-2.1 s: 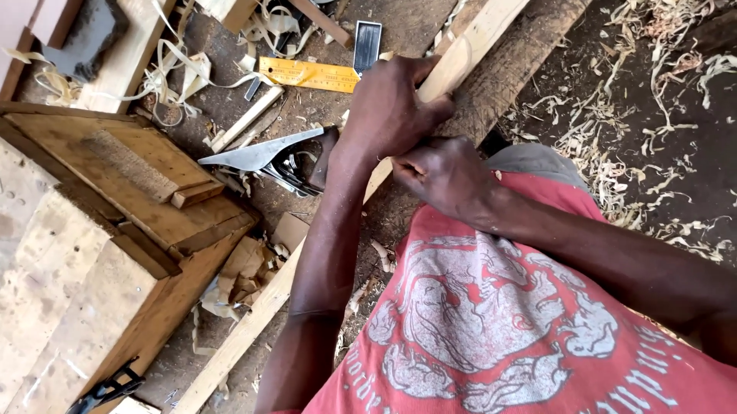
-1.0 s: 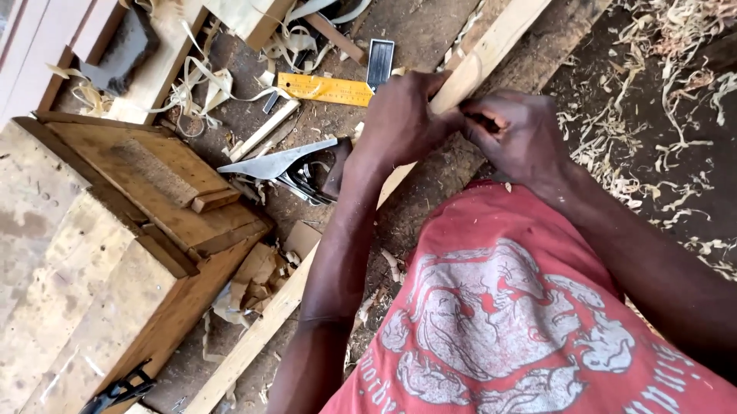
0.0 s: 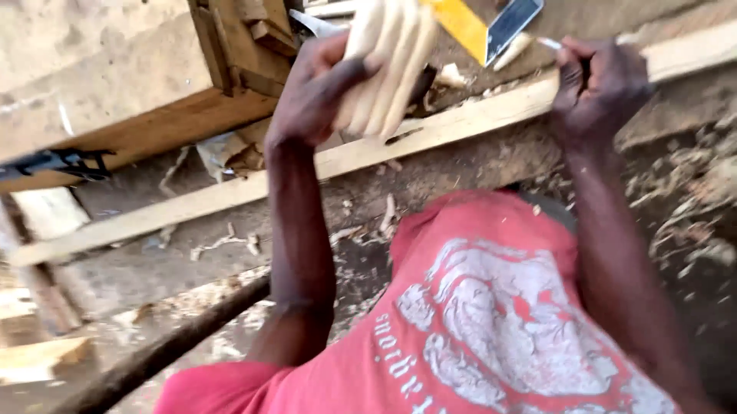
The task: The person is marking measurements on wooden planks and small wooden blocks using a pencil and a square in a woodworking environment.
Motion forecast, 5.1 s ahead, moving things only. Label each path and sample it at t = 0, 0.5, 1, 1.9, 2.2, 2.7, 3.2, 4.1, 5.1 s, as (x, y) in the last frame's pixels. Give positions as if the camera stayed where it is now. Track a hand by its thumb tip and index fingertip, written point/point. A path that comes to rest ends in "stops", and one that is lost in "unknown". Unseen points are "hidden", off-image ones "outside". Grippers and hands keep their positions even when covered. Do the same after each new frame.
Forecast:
long pale wooden plank: (461, 122) (440, 109) (433, 110) (484, 97) (481, 113) (485, 125) stops
stack of small scalloped wooden blocks: (386, 63) (420, 200) (473, 172) (444, 168) (448, 194) (350, 81) (382, 75) (381, 71) (377, 75)
short pencil: (552, 45) (541, 18) outside outside (577, 20) (585, 64) (593, 130) outside outside
left hand: (385, 66)/(391, 65) (417, 209)/(424, 195) (461, 188)/(470, 161) (449, 178)/(459, 156) (466, 197)/(463, 185) (362, 79)/(343, 60) (413, 69)/(382, 43) (408, 73)/(380, 42) (407, 82)/(377, 57)
right hand: (565, 47)/(569, 46) outside/(560, 16) outside/(551, 0) outside/(565, 5) (587, 29)/(581, 29) (590, 83)/(587, 72) (587, 127)/(597, 114) outside outside

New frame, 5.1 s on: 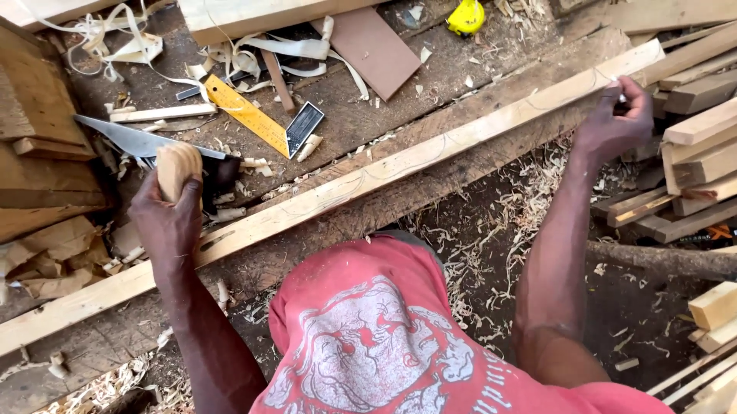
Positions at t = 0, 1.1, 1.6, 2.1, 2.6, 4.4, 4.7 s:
long pale wooden plank: (288, 214) (262, 229) (282, 226) (240, 213) (260, 212) (222, 256) (222, 256)
stack of small scalloped wooden blocks: (179, 173) (144, 219) stops
yellow try square with black handle: (256, 120) (256, 120) (256, 120) (265, 107) (309, 118) (265, 201) (272, 208)
left hand: (199, 179)/(167, 159) (271, 251)/(239, 226) (274, 243)/(248, 226) (239, 207)/(211, 198) (239, 243)/(228, 187) (276, 271)/(277, 212) (280, 269)/(279, 215)
right hand: (612, 89)/(616, 82) (460, 266)/(492, 240) (402, 29)/(396, 19) (323, 132)/(312, 112) (347, 131)/(333, 111) unknown

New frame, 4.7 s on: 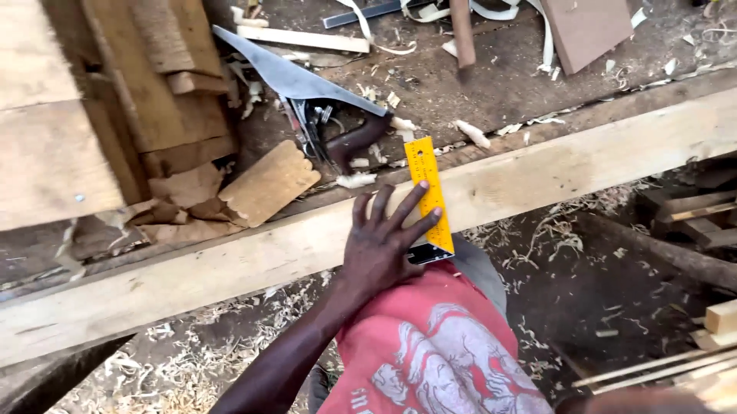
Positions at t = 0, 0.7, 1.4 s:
short pencil: hidden (460, 207) (480, 225)
yellow try square with black handle: (430, 205) (436, 231) (379, 243)
left hand: (419, 265)/(437, 215) (426, 282)/(441, 226) (344, 253)/(340, 244)

